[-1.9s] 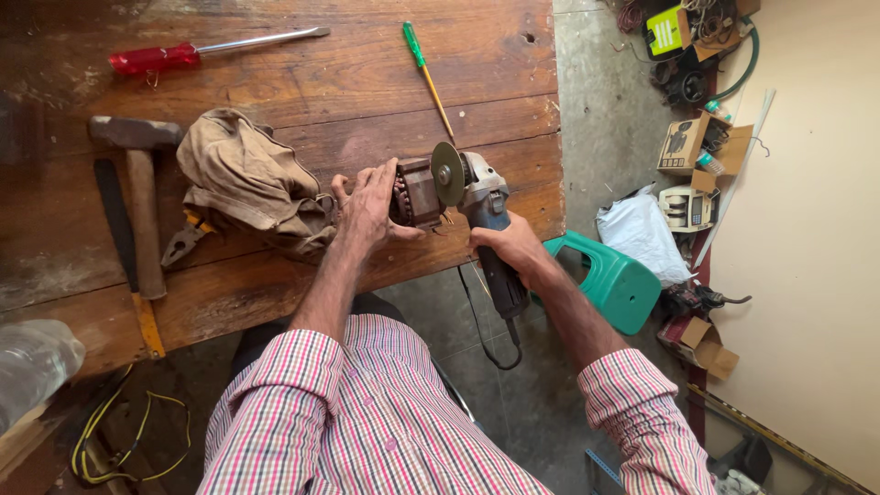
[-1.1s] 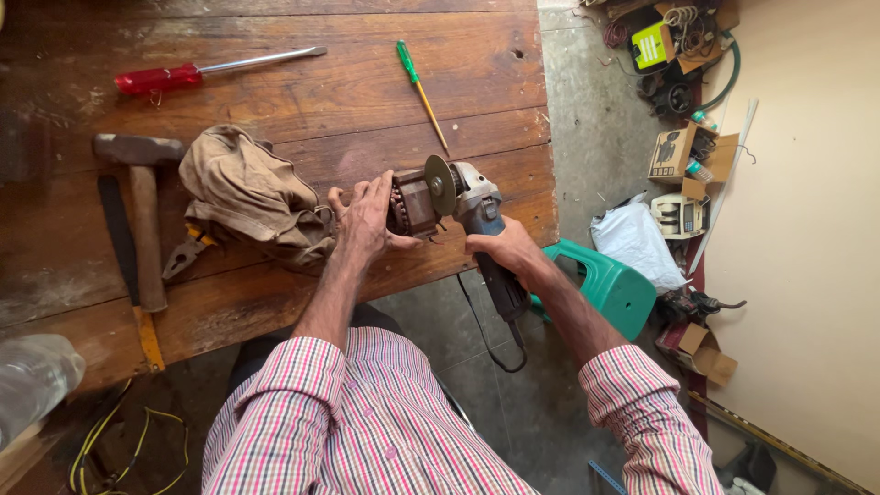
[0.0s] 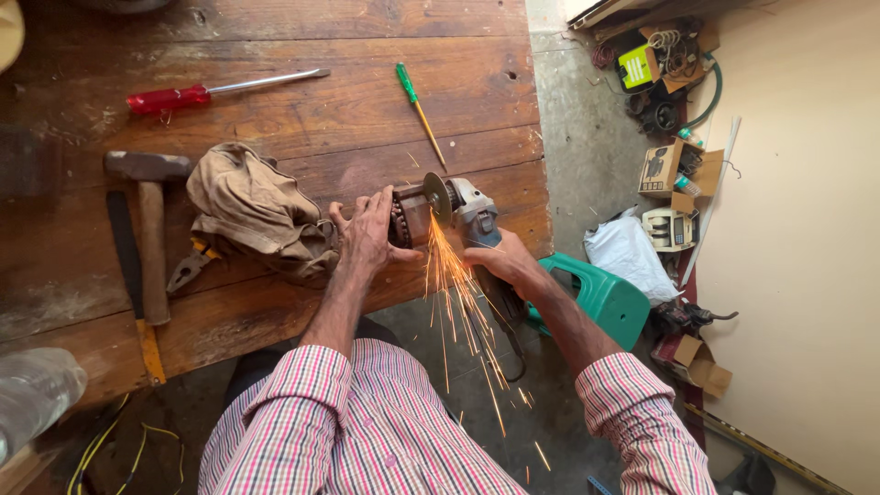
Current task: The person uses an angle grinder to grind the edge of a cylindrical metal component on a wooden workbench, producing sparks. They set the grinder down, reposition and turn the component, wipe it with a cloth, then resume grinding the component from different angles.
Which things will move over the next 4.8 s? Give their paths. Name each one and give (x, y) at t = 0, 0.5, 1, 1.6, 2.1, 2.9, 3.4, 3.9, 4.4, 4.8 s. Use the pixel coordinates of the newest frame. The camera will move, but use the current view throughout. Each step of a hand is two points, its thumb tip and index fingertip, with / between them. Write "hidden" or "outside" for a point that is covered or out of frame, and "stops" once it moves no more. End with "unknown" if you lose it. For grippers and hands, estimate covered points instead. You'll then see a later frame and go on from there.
angle grinder: (483, 237) (481, 238) (483, 237) (482, 239) (481, 239) (479, 238) (491, 238) (510, 304) (505, 325) (506, 324)
motor stator with copper windings: (414, 216) (414, 215) (413, 215) (413, 215) (413, 214) (414, 213) (413, 217) (398, 218) (377, 210) (372, 190)
left hand: (422, 263)/(387, 184) (423, 261)/(387, 184) (424, 261)/(387, 183) (424, 261)/(387, 182) (424, 260)/(387, 182) (422, 259)/(387, 182) (418, 261)/(385, 182) (393, 264)/(373, 183) (366, 256)/(361, 177) (364, 224)/(339, 151)
right hand: (466, 259)/(473, 251) (466, 260)/(472, 253) (467, 261)/(472, 253) (468, 261)/(474, 255) (466, 262)/(470, 254) (463, 262)/(471, 253) (472, 258)/(481, 248) (487, 316)/(500, 305) (482, 334)/(493, 324) (484, 333)/(495, 320)

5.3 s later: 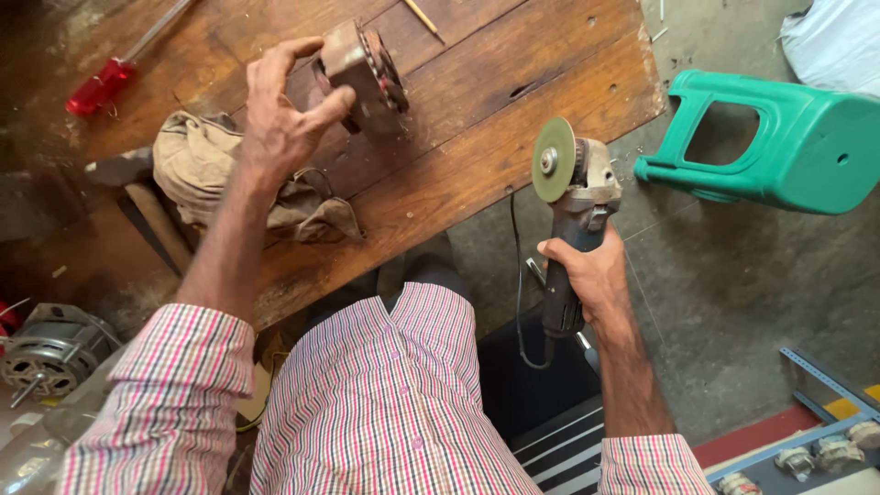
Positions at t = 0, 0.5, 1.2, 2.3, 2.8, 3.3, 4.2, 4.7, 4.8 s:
angle grinder: (579, 224) (575, 216) (585, 206) (558, 195) (541, 206) (491, 145) (479, 136) stops
motor stator with copper windings: (360, 78) (353, 51) (348, 50) (347, 62) (346, 62) (378, 81) (382, 76) stops
left hand: (350, 103)/(312, 48) (348, 55)/(325, 31) (412, 101)/(407, 79) (375, 134)/(301, 15) (371, 132)/(315, 28) (387, 146)/(335, 34) (402, 139)/(338, 35) stops
right hand: (544, 244)/(565, 221) (538, 234)/(560, 217) (548, 223)/(567, 211) (524, 212)/(542, 193) (510, 225)/(527, 204) (467, 183)/(481, 159) (459, 172)/(474, 145) stops

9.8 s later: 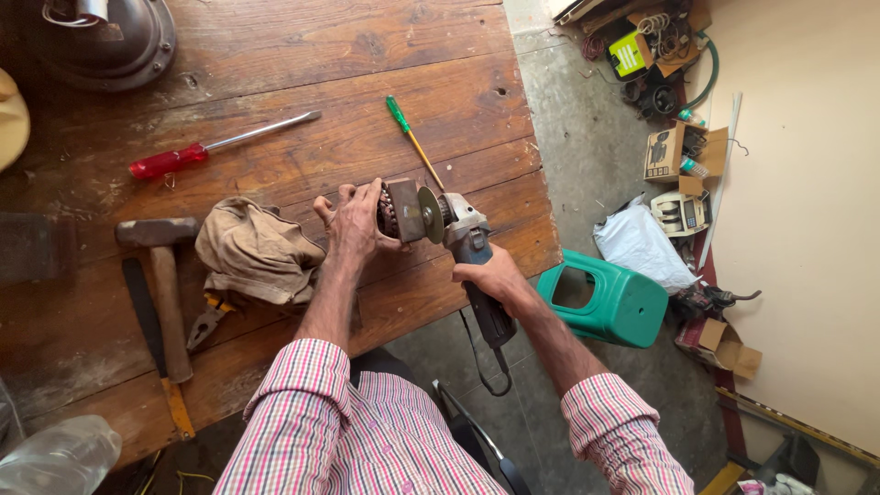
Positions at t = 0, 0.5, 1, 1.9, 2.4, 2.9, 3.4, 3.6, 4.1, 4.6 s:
angle grinder: (472, 252) (470, 251) (471, 249) (468, 247) (469, 249) (474, 259) (491, 313) (485, 323) (489, 312) (502, 321)
motor stator with copper windings: (404, 210) (404, 211) (405, 210) (405, 210) (406, 210) (404, 210) (390, 213) (385, 213) (390, 229) (387, 279)
left hand: (402, 250)/(376, 180) (404, 252)/(376, 179) (407, 252)/(376, 179) (402, 248)/(378, 177) (404, 249)/(377, 178) (398, 246)/(378, 179) (395, 263)/(362, 183) (394, 253)/(360, 188) (397, 282)/(363, 202) (366, 290)/(371, 263)
right hand: (454, 275)/(463, 266) (454, 276)/(462, 266) (453, 272)/(460, 265) (451, 270)/(460, 263) (450, 270)/(460, 266) (456, 281)/(465, 268) (472, 327)/(483, 313) (466, 335)/(475, 321) (470, 321)/(478, 311) (482, 332)/(492, 320)

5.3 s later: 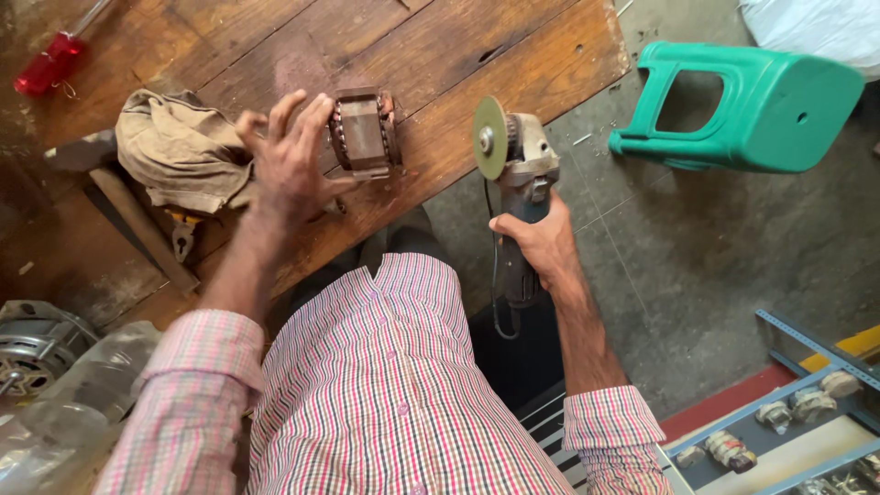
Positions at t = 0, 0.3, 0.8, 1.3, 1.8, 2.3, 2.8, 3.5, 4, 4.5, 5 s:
angle grinder: (524, 198) (499, 208) (475, 205) (475, 199) (477, 197) (473, 191) stops
motor stator with copper windings: (363, 133) (370, 127) (376, 120) (380, 113) stops
left hand: (361, 190)/(328, 100) (368, 188)/(329, 102) (359, 164)/(340, 87) (370, 162)/(342, 84) (374, 164)/(343, 79) (371, 159)/(343, 81) (371, 158)/(342, 77) stops
right hand: (496, 218)/(514, 197) (474, 232)/(490, 204) (454, 231)/(467, 203) (455, 226)/(468, 198) (457, 225)/(472, 196) (453, 218)/(468, 192) stops

